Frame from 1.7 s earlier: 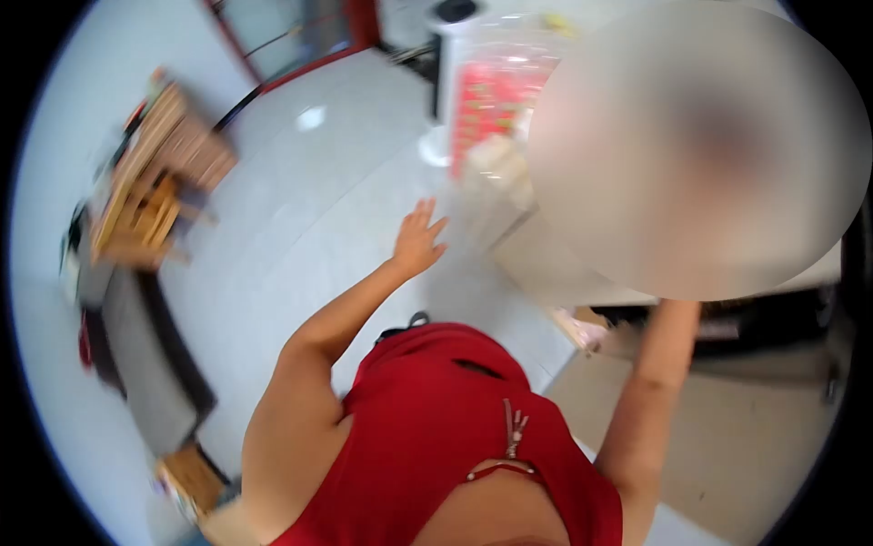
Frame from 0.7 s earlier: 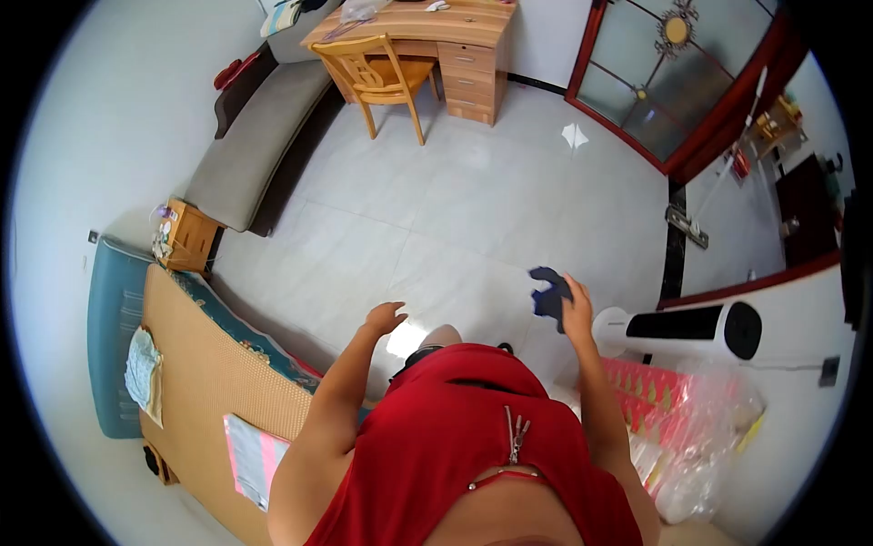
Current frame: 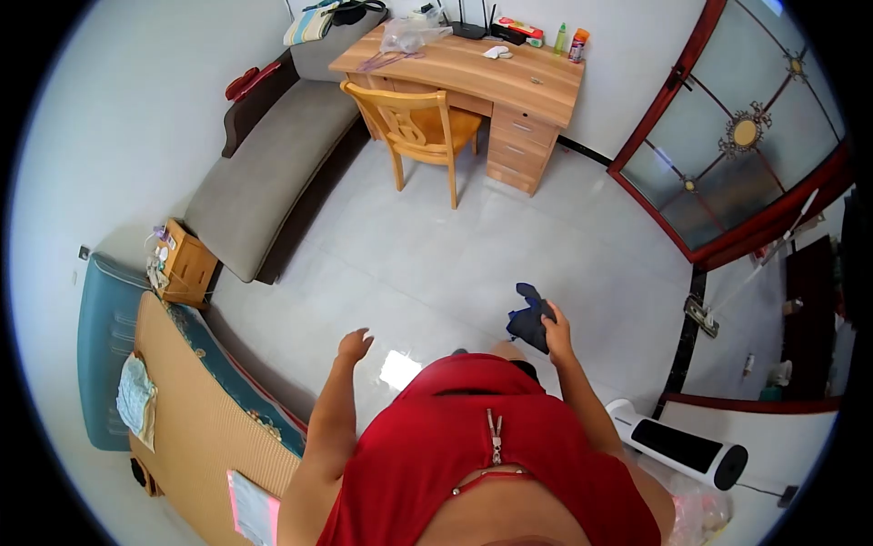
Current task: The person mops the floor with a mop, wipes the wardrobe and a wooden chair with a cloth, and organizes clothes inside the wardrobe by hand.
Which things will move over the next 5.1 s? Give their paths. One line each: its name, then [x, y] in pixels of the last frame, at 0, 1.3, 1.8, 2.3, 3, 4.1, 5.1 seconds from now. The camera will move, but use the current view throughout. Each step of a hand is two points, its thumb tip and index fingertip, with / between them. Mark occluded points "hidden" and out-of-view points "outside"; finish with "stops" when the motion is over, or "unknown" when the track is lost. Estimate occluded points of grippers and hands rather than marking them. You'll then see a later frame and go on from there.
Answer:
dark blue cloth: [529, 319] [424, 103] [423, 114] [457, 139] [440, 175] [440, 429] [405, 526]
yellow wooden chair: [420, 128] [429, 132] [421, 132] [422, 176] [418, 265] [485, 433] [468, 498]
left hand: [373, 338]/[366, 329] [374, 97]/[372, 97] [370, 110]/[369, 114] [399, 160]/[390, 175] [450, 243]/[455, 264] [567, 419]/[555, 429] [525, 504]/[519, 518]
right hand: [542, 317]/[544, 301] [438, 112]/[430, 94] [436, 124]/[429, 112] [473, 134]/[456, 130] [445, 160]/[432, 170] [432, 423]/[433, 438] [395, 524]/[396, 530]

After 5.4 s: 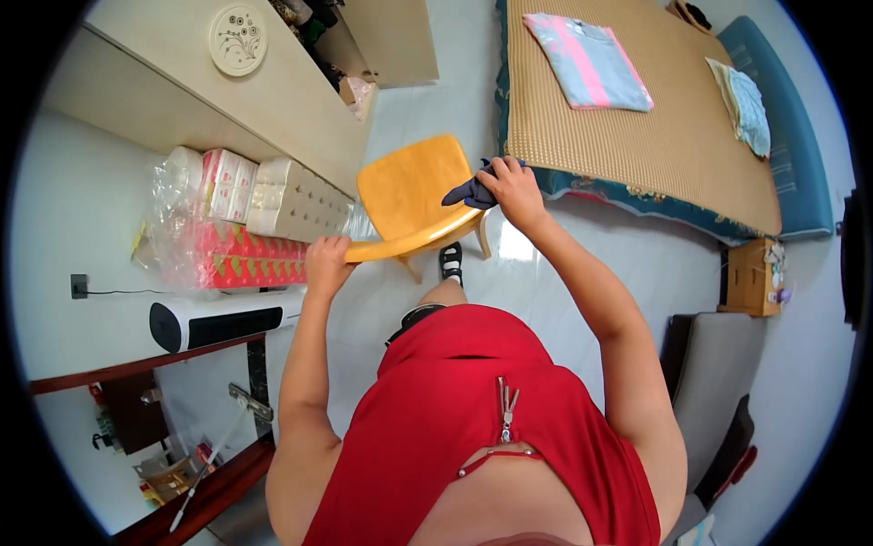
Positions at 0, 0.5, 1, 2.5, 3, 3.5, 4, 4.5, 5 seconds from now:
dark blue cloth: [473, 190] [450, 129] [438, 106] [491, 33] [495, 65] [494, 66] [502, 51] [525, 33] [520, 21]
yellow wooden chair: [423, 207] [392, 144] [386, 115] [432, 29] [436, 50] [434, 57] [438, 55] [455, 44] [466, 33]
wardrobe door with round floral ornament: [243, 61] [243, 61] [243, 61] [243, 61] [248, 60] [262, 58] [279, 52] [277, 53] [282, 40]
left hand: [355, 260]/[348, 248] [332, 209]/[338, 194] [342, 176]/[351, 161] [406, 66]/[413, 56] outside outside outside outside outside
right hand: [494, 187]/[482, 174] [470, 125]/[449, 113] [458, 101]/[440, 94] [508, 33]/[495, 27] [510, 62]/[500, 60] [511, 62]/[501, 60] [515, 49]/[505, 45] [536, 35]/[526, 28] [537, 23]/[521, 16]

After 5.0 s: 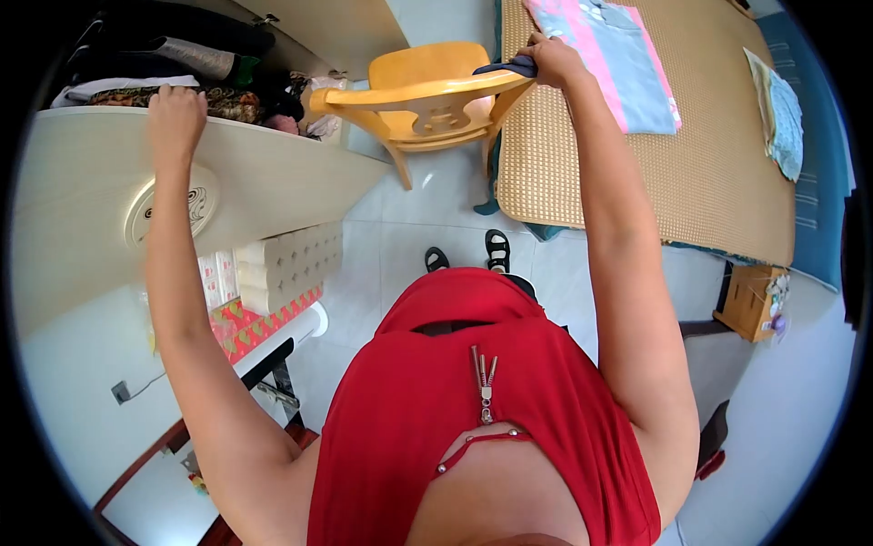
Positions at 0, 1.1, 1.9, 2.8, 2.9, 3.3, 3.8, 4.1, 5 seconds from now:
dark blue cloth: [513, 66] [455, 76] [483, 156] [455, 90] [447, 68] [449, 7] outside outside outside
yellow wooden chair: [430, 96] [412, 113] [420, 143] [405, 134] [400, 133] [412, 106] [420, 91] stops
wardrobe door with round floral ornament: [191, 191] [185, 325] stops
left hand: [200, 92]/[185, 102] [238, 319]/[238, 338] [377, 210]/[361, 192] [401, 172]/[393, 183] [415, 171]/[399, 167] [449, 128]/[437, 92] [469, 97]/[449, 61] [506, 95]/[475, 54] [505, 118]/[484, 75]
right hand: [541, 70]/[515, 55] [483, 73]/[455, 70] [509, 154]/[486, 147] [473, 74]/[454, 71] [463, 53]/[440, 50] outside [461, 1]/outside outside [467, 4]/outside

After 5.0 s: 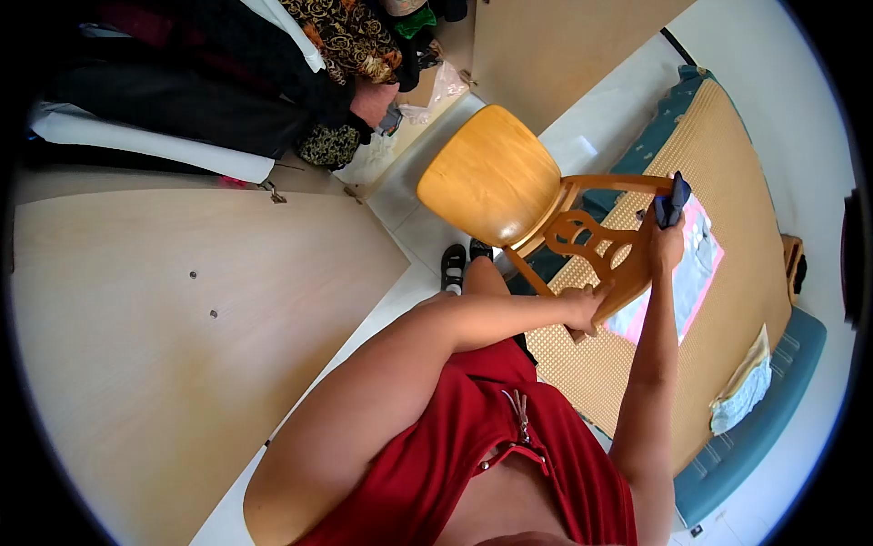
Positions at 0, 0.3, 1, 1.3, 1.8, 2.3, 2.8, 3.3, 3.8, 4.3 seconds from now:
dark blue cloth: [671, 201] [672, 201] [670, 202] [674, 203] [670, 210] [656, 234] [652, 231] hidden hidden hidden
left hand: [591, 339]/[607, 282] [578, 285]/[572, 262] [404, 87]/[392, 77] unknown
right hand: [654, 212]/[680, 209] [654, 211]/[679, 210] [657, 212]/[681, 209] [662, 212]/[690, 208] [657, 224]/[683, 218] [644, 253]/[675, 241] [651, 260]/[667, 234] unknown

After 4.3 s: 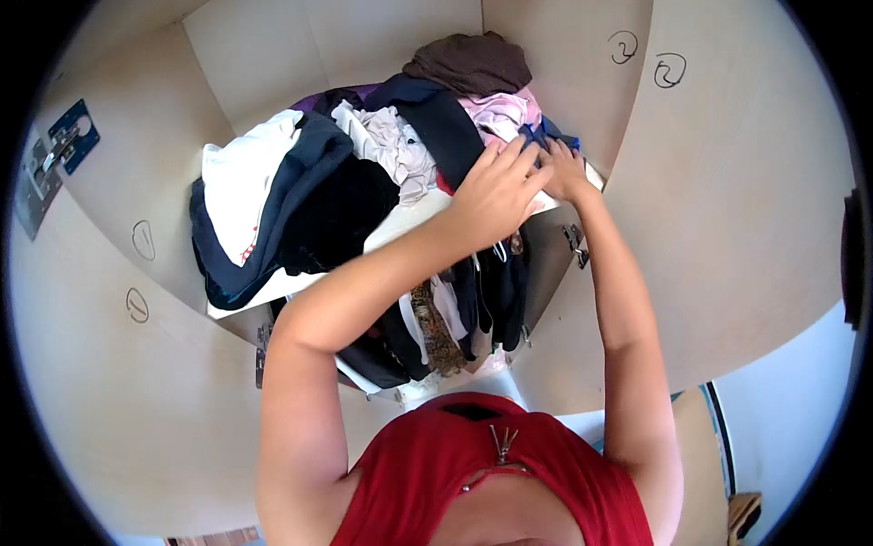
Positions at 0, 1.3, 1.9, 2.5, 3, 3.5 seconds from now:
bunch of pink and brown clothes: [484, 89] [462, 69] [228, 130] [263, 118] stops
small black garment: [436, 123] [436, 123] [436, 123] [405, 114] [216, 78] [209, 123]
beige garment: [389, 147] [389, 147] [389, 147] [389, 147] [355, 111] [355, 129]
left hand: [539, 206]/[548, 167] [397, 58]/[396, 56] [184, 156]/[180, 162] [435, 183]/[483, 137] [272, 52]/[282, 33] [272, 125]/[274, 92]

